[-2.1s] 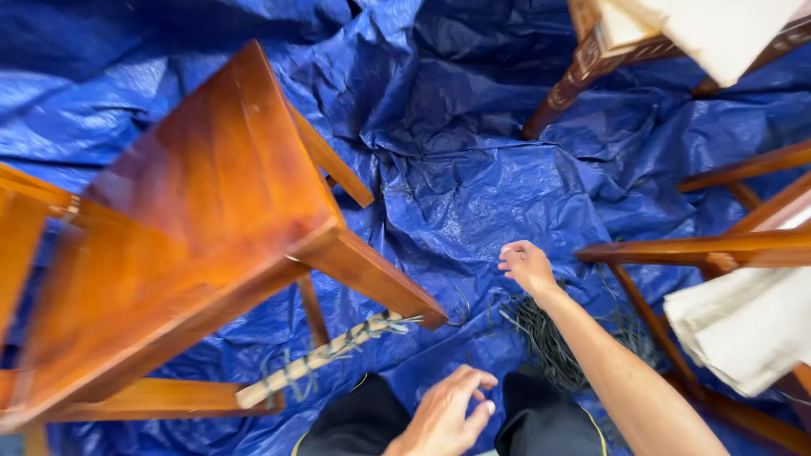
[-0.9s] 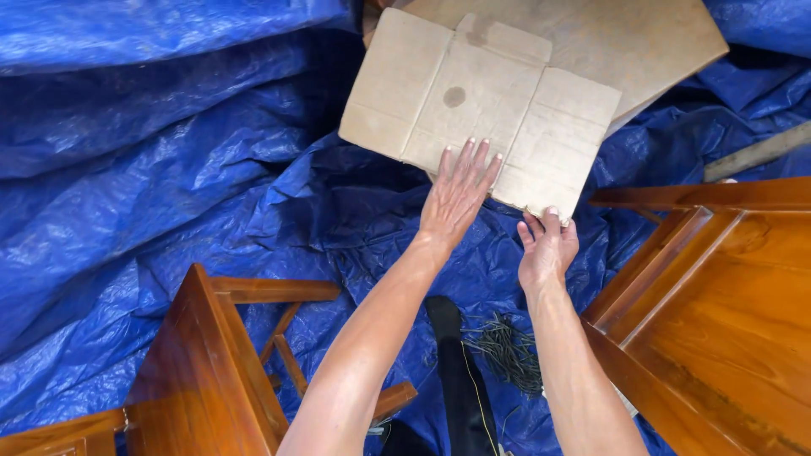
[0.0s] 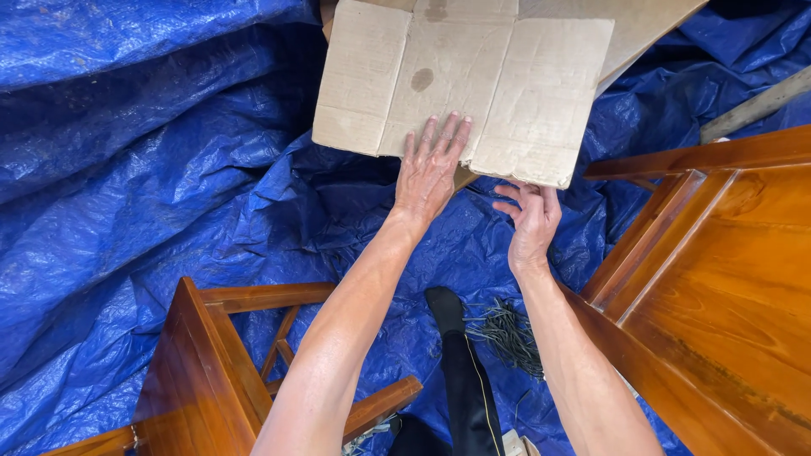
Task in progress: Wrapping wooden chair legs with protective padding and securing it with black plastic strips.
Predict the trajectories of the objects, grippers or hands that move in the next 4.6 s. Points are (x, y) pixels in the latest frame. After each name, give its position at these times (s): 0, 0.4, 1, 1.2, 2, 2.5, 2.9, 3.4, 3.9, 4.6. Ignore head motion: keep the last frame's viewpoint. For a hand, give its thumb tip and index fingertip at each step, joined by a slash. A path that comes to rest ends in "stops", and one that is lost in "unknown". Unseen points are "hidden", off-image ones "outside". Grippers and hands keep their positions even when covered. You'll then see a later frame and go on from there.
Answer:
flattened cardboard box with a round stain: (456, 86) (452, 88) (471, 65) (471, 67) (471, 71) (458, 66) (460, 72) (465, 75) (463, 78) (468, 81)
large brown cardboard sheet: (634, 19) (634, 19) (669, 14) (668, 17) (643, 41) (625, 41) (629, 45) (632, 51) (619, 62) (639, 54)
left hand: (443, 160)/(467, 119) (430, 162)/(458, 120) (487, 146)/(497, 99) (485, 152)/(495, 103) (479, 150)/(494, 103) (466, 140)/(482, 93) (471, 145)/(483, 98) (470, 152)/(487, 104) (475, 145)/(484, 102) (474, 159)/(488, 114)
right hand: (529, 188)/(523, 170) (559, 165)/(549, 152) (590, 145)/(576, 133) (551, 159)/(549, 149) (494, 151)/(503, 128) (485, 141)/(492, 114) (483, 137)/(484, 113) (486, 139)/(486, 117) (480, 141)/(485, 113) (488, 145)/(490, 123)

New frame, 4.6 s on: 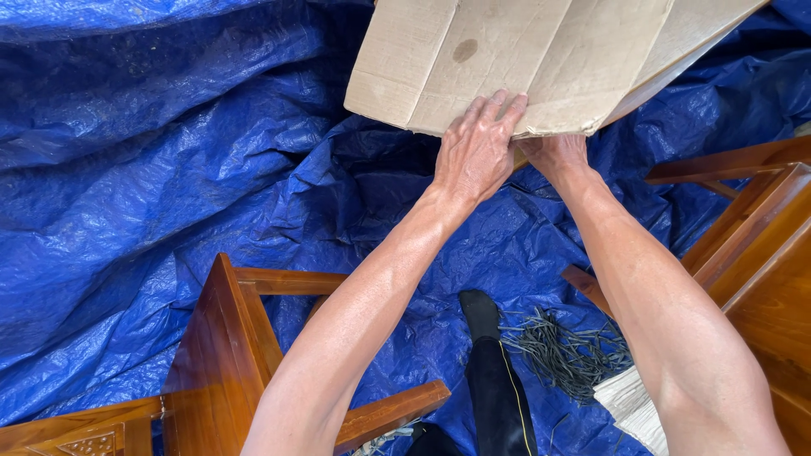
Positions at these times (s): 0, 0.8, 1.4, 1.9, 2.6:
flattened cardboard box with a round stain: (502, 57) (488, 74) (494, 78) (538, 75) (538, 75)
left hand: (501, 138)/(520, 91) (500, 168)/(504, 119) (492, 183)/(502, 134) outside/(437, 426) outside
right hand: (519, 128)/(524, 105) (511, 208)/(565, 183) (494, 254)/(535, 227) (466, 363)/(486, 335) (422, 359)/(428, 341)

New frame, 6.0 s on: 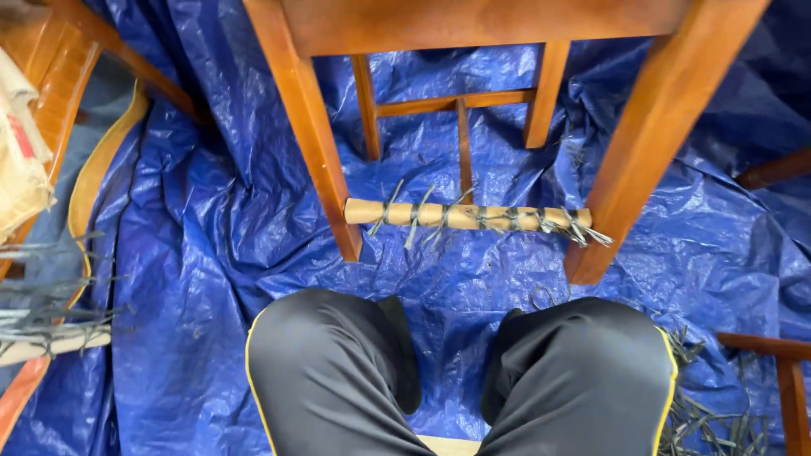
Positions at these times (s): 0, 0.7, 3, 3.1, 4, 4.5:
long beige cardboard padding strip: hidden hidden hidden outside (723, 177) (714, 168)
left hand: (270, 441)/(270, 439) (372, 312)/(363, 294) (474, 267)/(478, 247) (511, 267)/(516, 228) (767, 216)/(705, 191) (745, 200)/(704, 197)
right hand: (664, 434)/(662, 429) (688, 428)/(694, 425) unknown

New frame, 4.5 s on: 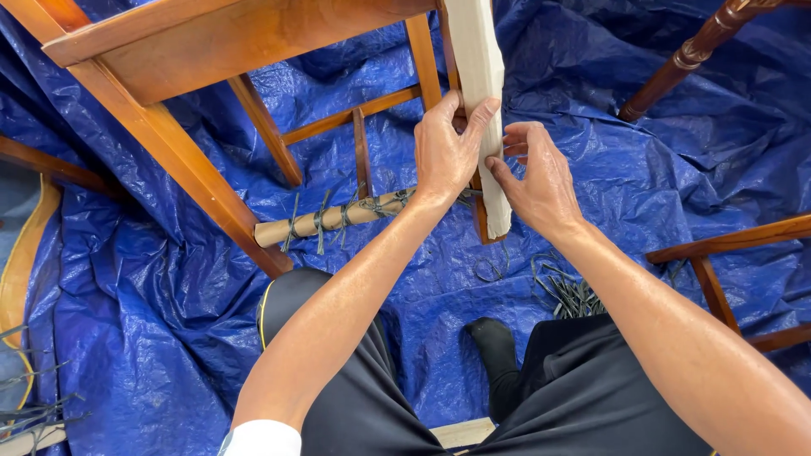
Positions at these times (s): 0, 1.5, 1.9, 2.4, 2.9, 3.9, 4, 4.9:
long beige cardboard padding strip: (480, 82) (476, 102) (476, 101) (477, 99) (475, 99) (476, 105) (476, 109) (475, 128)
left hand: (496, 99)/(481, 109) (477, 117)/(436, 76) (473, 122)/(440, 77) (498, 111)/(443, 70) (494, 96)/(447, 72) (490, 105)/(459, 75) (490, 100)/(458, 74) (483, 109)/(451, 77)
right hand: (489, 162)/(509, 133) (486, 152)/(489, 145) (482, 132)/(488, 95) (495, 142)/(496, 110) (490, 126)/(483, 101) (491, 131)/(484, 113) (490, 127)/(484, 104) (605, 291)/(603, 293)

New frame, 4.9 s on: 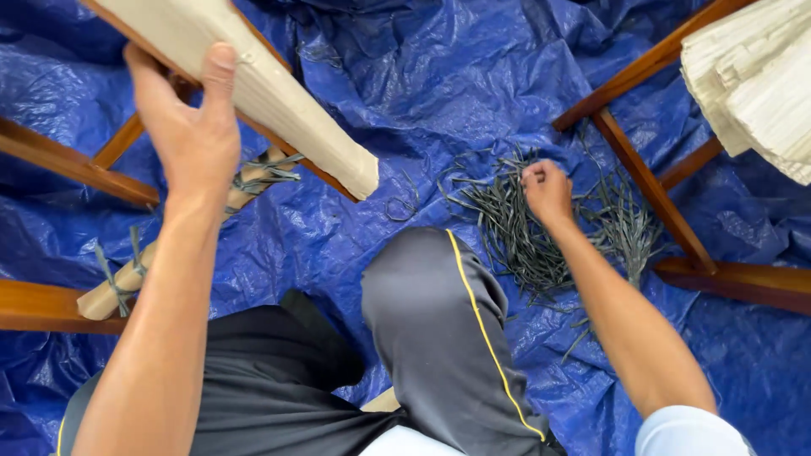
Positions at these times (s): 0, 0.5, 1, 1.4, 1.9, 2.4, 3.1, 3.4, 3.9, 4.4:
long beige cardboard padding strip: (247, 79) (244, 58) (258, 47) (257, 55) (263, 59) (270, 60) (280, 72) (283, 63) stops
single black plastic strip: hidden hidden hidden hidden hidden hidden (344, 44) (353, 91) (325, 123) (316, 140)
loose pile of black plastic strips: (520, 222) (520, 222) (520, 222) (520, 222) (483, 189) (483, 184) (457, 210) stops
left hand: (230, 54)/(172, 22) (245, 52)/(173, 8) (247, 74)/(182, 6) (248, 79)/(182, 9) (251, 43)/(183, 9) (259, 53)/(196, 16) (265, 52)/(201, 21) (274, 47)/(211, 21) (281, 49)/(217, 19) (205, 54)/(227, 29)
right hand: (524, 172)/(523, 175) (522, 206)/(533, 205) (467, 233)/(492, 207) (499, 204)/(552, 187) (468, 184)/(485, 170) (435, 172)/(441, 174) (372, 53)/(369, 61) (350, 73)/(351, 76) (324, 128)/(325, 115) (301, 152)/(315, 110)

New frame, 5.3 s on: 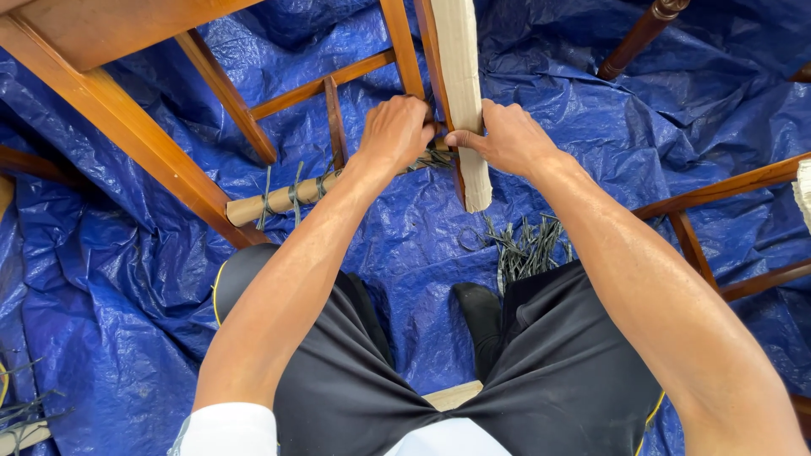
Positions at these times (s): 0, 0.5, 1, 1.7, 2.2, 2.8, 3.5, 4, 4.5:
single black plastic strip: (441, 129) (450, 130) (460, 128) (461, 135) (461, 136) (469, 127) (445, 126) (447, 129) (459, 128)
left hand: (426, 128)/(417, 129) (448, 132)/(432, 136) (457, 119)/(439, 129) (455, 118)/(439, 126) (457, 149)/(448, 149) (444, 96)/(461, 114) (441, 140)/(437, 144) (448, 128)/(451, 143) (434, 113)/(431, 118)
right hand: (444, 142)/(475, 121) (450, 132)/(487, 128) (467, 130)/(475, 133) (469, 161)/(466, 149) (466, 132)/(463, 127) (464, 134)/(455, 131) (455, 144)/(462, 139) (457, 144)/(465, 137) (479, 137)/(483, 137)

